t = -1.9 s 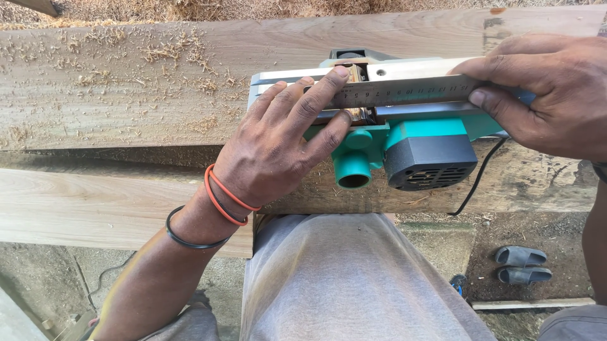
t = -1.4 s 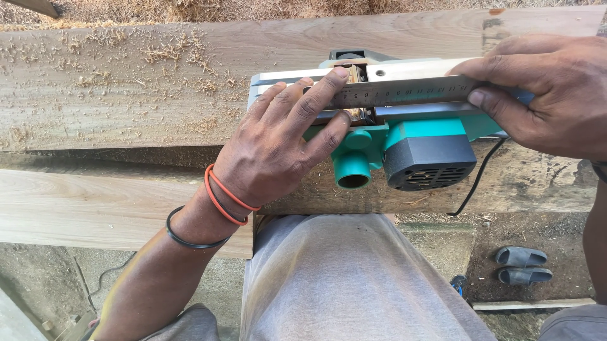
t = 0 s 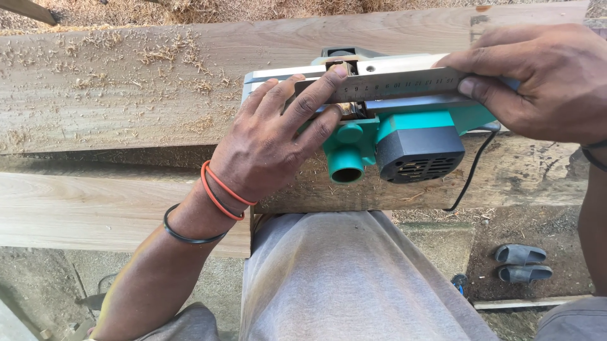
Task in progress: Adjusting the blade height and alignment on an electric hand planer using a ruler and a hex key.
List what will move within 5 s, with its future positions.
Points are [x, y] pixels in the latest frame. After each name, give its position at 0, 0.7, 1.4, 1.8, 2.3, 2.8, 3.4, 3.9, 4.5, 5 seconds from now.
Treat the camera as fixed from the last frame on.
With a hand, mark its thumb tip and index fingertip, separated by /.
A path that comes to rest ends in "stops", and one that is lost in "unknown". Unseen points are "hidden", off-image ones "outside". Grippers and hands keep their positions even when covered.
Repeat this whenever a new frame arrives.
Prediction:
steel ruler: [396, 85] [388, 77] [384, 81] [382, 80] [382, 84] [383, 81] [384, 81] [383, 81] [378, 80] [369, 71]
left hand: [318, 128]/[327, 112] [302, 124]/[339, 88] [299, 124]/[333, 84] [296, 127]/[331, 84] [295, 122]/[328, 79] [304, 124]/[314, 111] [306, 126]/[315, 112] [302, 127]/[315, 110] [303, 116]/[303, 104] [293, 112]/[316, 59]
right hand: [469, 83]/[448, 66] [460, 71]/[445, 57] [448, 75]/[428, 53] [449, 76]/[433, 48] [452, 84]/[435, 58] [453, 83]/[433, 58] [455, 84]/[436, 57] [455, 82]/[435, 56] [456, 81]/[435, 58] [440, 78]/[425, 53]

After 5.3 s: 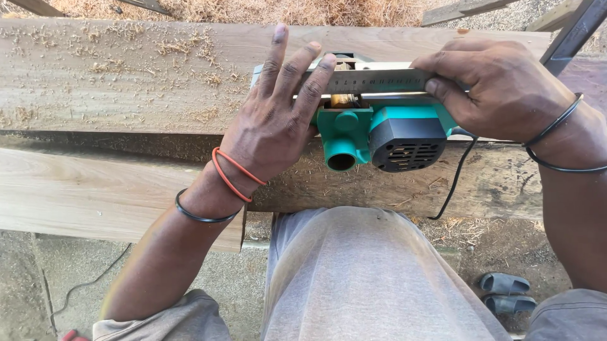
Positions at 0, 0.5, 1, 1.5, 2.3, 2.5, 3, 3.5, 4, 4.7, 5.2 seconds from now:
left hand: [301, 105]/[330, 56] [304, 108]/[334, 60] [309, 103]/[335, 57] [313, 112]/[336, 58] [310, 107]/[338, 62] [309, 107]/[337, 62] [309, 107]/[337, 62] [309, 109]/[336, 63] [307, 107]/[339, 63] [311, 108]/[337, 63] [312, 107]/[338, 63]

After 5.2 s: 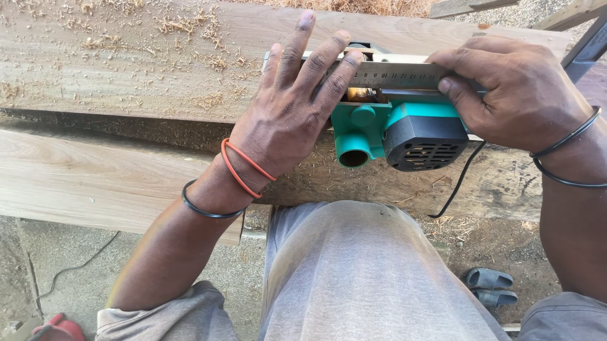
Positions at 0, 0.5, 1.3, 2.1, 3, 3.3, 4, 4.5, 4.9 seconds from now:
steel ruler: [391, 76] [391, 75] [391, 75] [391, 77] [391, 71] [388, 49] stops
left hand: [324, 98]/[356, 52] [322, 97]/[358, 51] [321, 98]/[357, 51] [324, 100]/[355, 55] [315, 98]/[357, 44] [326, 125]/[347, 31] [321, 91]/[345, 27] stops
right hand: [443, 87]/[436, 61] [444, 84]/[436, 62] [443, 84]/[435, 61] [444, 87]/[435, 64] [450, 83]/[438, 60] [440, 58]/[435, 33] [433, 60]/[427, 38] stops

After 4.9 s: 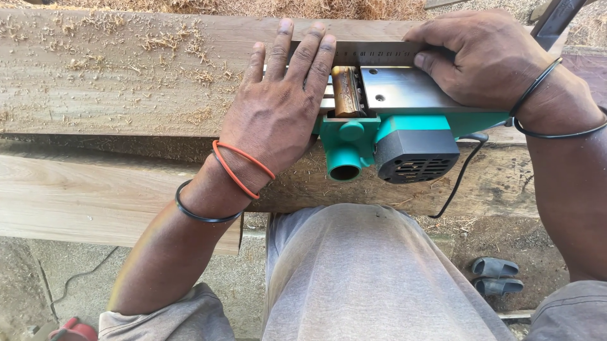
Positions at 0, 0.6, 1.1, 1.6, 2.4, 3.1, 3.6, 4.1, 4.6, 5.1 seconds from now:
left hand: [310, 95]/[325, 35] [312, 94]/[325, 36] [313, 95]/[324, 36] [312, 95]/[325, 36] [333, 92]/[348, 29] stops

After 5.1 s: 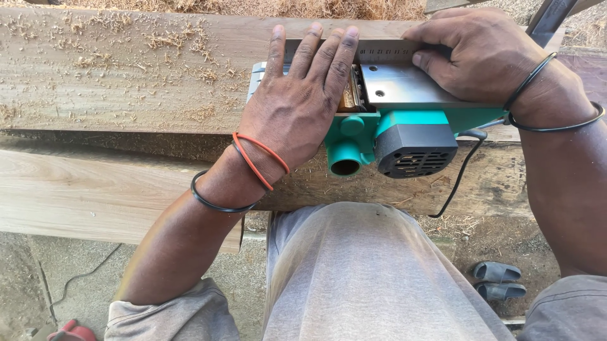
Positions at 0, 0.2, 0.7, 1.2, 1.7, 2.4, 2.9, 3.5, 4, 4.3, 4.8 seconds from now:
steel ruler: [369, 52] [368, 52] [369, 53] [369, 71] [368, 76] stops
left hand: [331, 91]/[347, 28] [333, 90]/[347, 27] [335, 91]/[349, 30] [332, 105]/[346, 48] [327, 107]/[343, 53] stops
right hand: [415, 59]/[412, 38] [415, 58]/[409, 38] [415, 61]/[409, 38] [426, 81]/[419, 55] [422, 87]/[415, 62] stops

